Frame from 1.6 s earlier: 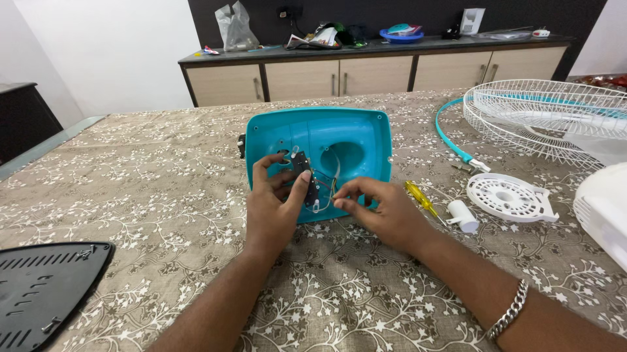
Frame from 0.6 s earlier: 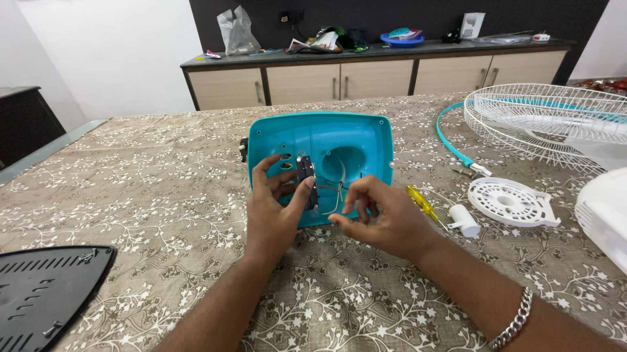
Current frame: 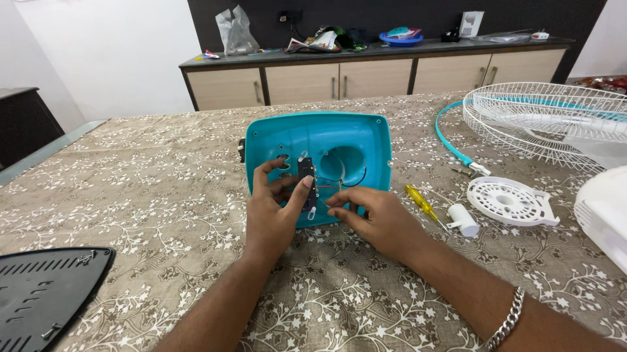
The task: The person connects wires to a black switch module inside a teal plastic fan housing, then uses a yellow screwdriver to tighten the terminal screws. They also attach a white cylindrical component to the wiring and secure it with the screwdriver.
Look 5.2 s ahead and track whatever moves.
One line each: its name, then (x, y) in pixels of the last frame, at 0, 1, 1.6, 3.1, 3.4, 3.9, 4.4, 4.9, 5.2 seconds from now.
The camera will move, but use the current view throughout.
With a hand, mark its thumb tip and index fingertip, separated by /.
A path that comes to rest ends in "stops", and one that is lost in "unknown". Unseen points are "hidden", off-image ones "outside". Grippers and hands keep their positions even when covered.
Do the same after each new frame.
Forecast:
black switch module: (308, 183) (314, 190) (315, 190) (315, 190) (315, 189) (314, 189) (315, 190) stops
left hand: (307, 182)/(282, 163) (314, 185)/(293, 169) (316, 186)/(292, 171) (313, 184)/(297, 174) (312, 185)/(297, 173) (311, 185)/(296, 173) (313, 185)/(298, 174) (314, 184)/(302, 173) (312, 186)/(304, 175)
right hand: (335, 214)/(332, 205) (337, 206)/(337, 199) stops

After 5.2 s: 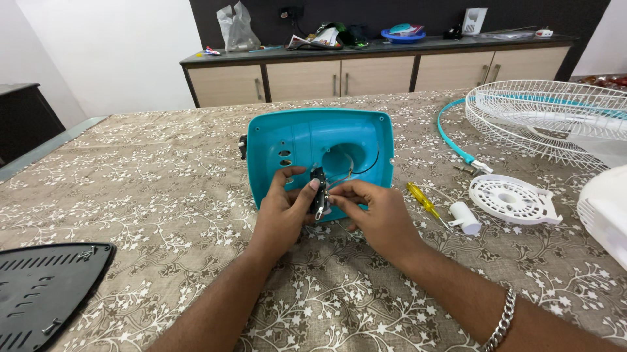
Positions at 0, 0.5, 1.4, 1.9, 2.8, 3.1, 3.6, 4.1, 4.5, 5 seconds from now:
thin white wire: (336, 193) (336, 193) (339, 189) (340, 189) (340, 190) (339, 187) (343, 184) stops
left hand: (313, 184)/(305, 172) (315, 185)/(306, 172) (304, 182)/(303, 172) (307, 182)/(304, 172) (307, 182)/(304, 172) (306, 179)/(301, 169) (309, 180)/(296, 167) (313, 179)/(294, 166) (313, 182)/(296, 168) (316, 184)/(298, 169)
right hand: (336, 201)/(331, 194) (334, 200)/(340, 192) (336, 198)/(345, 194) (336, 196)/(350, 198) (336, 198)/(351, 202) (337, 195)/(340, 188) (339, 191)/(346, 191) (340, 191)/(335, 184) (349, 184)/(343, 184) (349, 184)/(343, 184)

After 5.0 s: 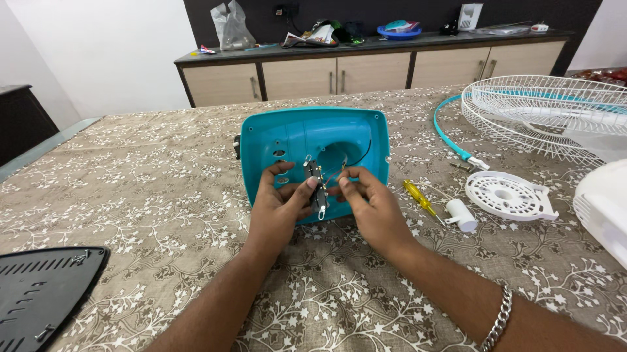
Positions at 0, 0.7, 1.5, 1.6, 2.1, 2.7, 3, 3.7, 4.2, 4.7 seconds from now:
right hand: (344, 182)/(338, 182) (336, 191)/(331, 190) (334, 192)/(328, 193) stops

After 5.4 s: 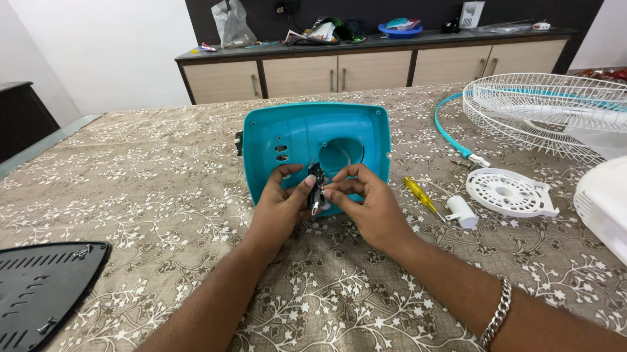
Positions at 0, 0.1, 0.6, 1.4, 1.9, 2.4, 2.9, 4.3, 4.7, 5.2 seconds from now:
black switch module: (315, 190) (315, 190) (317, 191) (322, 196) (321, 196) (321, 196) (324, 205) (322, 194) (326, 190) (322, 187)
thin white wire: (333, 187) (333, 187) (332, 191) (339, 192) (334, 195) (332, 200) (333, 200) (337, 194) (339, 189) (338, 189)
left hand: (310, 180)/(302, 171) (310, 179)/(301, 171) (311, 183)/(309, 175) (323, 205)/(325, 194) (320, 200)/(316, 198) (321, 199)/(321, 191) (325, 197)/(323, 191) (318, 189)/(307, 172) (320, 183)/(319, 174) (318, 185)/(313, 169)
right hand: (331, 194)/(337, 182) (332, 196)/(337, 181) (332, 197)/(341, 184) (334, 198)/(342, 196) (329, 199)/(338, 195) (330, 207)/(339, 193) (332, 208)/(340, 190) (337, 201)/(336, 194) (342, 194)/(341, 189) (341, 197)/(337, 179)

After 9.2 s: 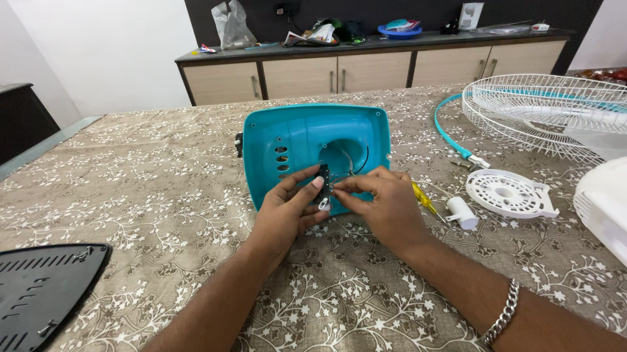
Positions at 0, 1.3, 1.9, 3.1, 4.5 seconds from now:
black switch module: (322, 187) (321, 184) (332, 189) (313, 177) (331, 175)
left hand: (316, 182)/(319, 173) (319, 191)/(316, 166) (329, 204)/(323, 169) (320, 189)/(301, 159) (314, 187)/(300, 156)
right hand: (338, 198)/(338, 189) (333, 196)/(330, 199) (336, 207)/(336, 204) (350, 174)/(377, 163) (342, 178)/(339, 164)

